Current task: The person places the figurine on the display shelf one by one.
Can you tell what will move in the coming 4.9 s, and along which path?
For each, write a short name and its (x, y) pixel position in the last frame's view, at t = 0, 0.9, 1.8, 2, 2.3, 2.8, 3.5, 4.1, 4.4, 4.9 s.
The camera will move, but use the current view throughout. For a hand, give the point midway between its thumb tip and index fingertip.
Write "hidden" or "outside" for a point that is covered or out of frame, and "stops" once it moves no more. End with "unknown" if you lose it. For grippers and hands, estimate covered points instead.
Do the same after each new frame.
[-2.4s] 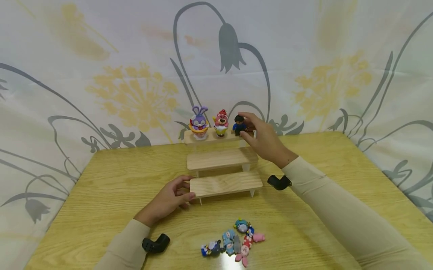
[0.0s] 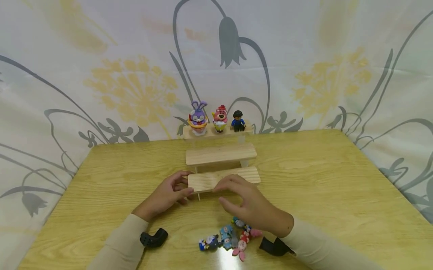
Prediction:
right hand: (217, 196) (210, 229) (210, 240) stops

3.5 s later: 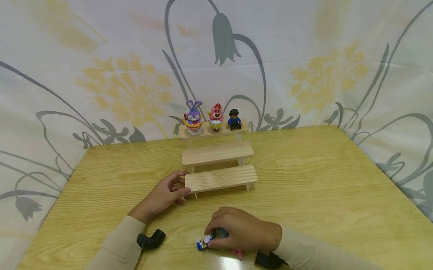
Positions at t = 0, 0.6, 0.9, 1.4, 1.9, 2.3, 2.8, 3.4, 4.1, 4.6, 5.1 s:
blue and white figurine with dark gray hat: (206, 241) (207, 244) (208, 243) (208, 241) (210, 238) (209, 235) (210, 221) (214, 205) (216, 195) (215, 177) (207, 156)
right hand: (208, 241) (209, 245) (209, 244) (208, 243) (211, 241) (209, 238) (210, 224) (212, 204) (218, 188) (216, 173) (206, 153)

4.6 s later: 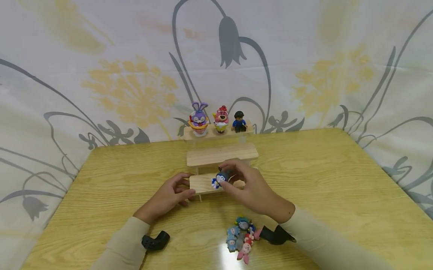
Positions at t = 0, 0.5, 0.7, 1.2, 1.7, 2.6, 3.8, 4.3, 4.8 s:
blue and white figurine with dark gray hat: (220, 179) (213, 158) (209, 154) (205, 153) stops
right hand: (222, 175) (212, 155) (208, 150) (206, 149) (203, 149) (201, 146) (214, 151) (227, 168) (232, 198)

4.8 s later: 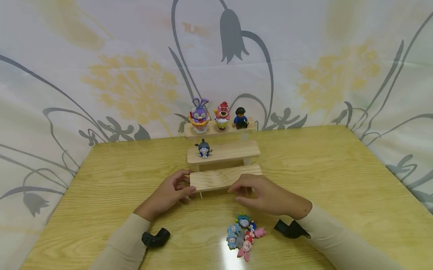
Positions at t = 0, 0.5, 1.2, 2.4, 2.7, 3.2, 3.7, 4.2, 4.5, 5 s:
figurine with teal hat and yellow horns: (245, 222) (245, 222) (244, 220) (243, 219) (244, 217) (239, 204) (236, 185) (234, 161) (233, 155) (229, 148)
right hand: (233, 196) (238, 211) (242, 222) (243, 221) (243, 218) (237, 203) (235, 184) (234, 160) (232, 154) (229, 147)

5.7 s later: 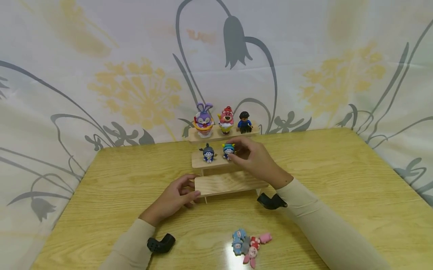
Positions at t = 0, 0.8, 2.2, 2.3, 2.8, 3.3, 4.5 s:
right hand: (229, 150) (229, 149) (236, 148) (238, 148) (248, 169) (237, 216) (237, 233)

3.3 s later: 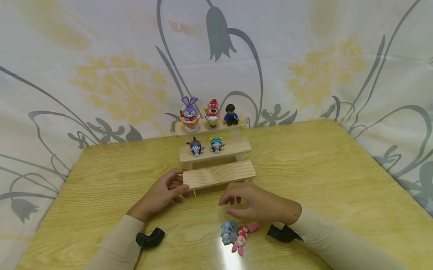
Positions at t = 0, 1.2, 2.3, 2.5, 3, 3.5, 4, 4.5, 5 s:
small light blue figurine: (228, 227) (227, 226) (228, 222) (228, 221) (229, 220) (229, 220) (227, 210) (228, 196) (232, 179)
right hand: (225, 207) (226, 224) (227, 222) (227, 222) (227, 222) (227, 221) (224, 211) (227, 197) (231, 180)

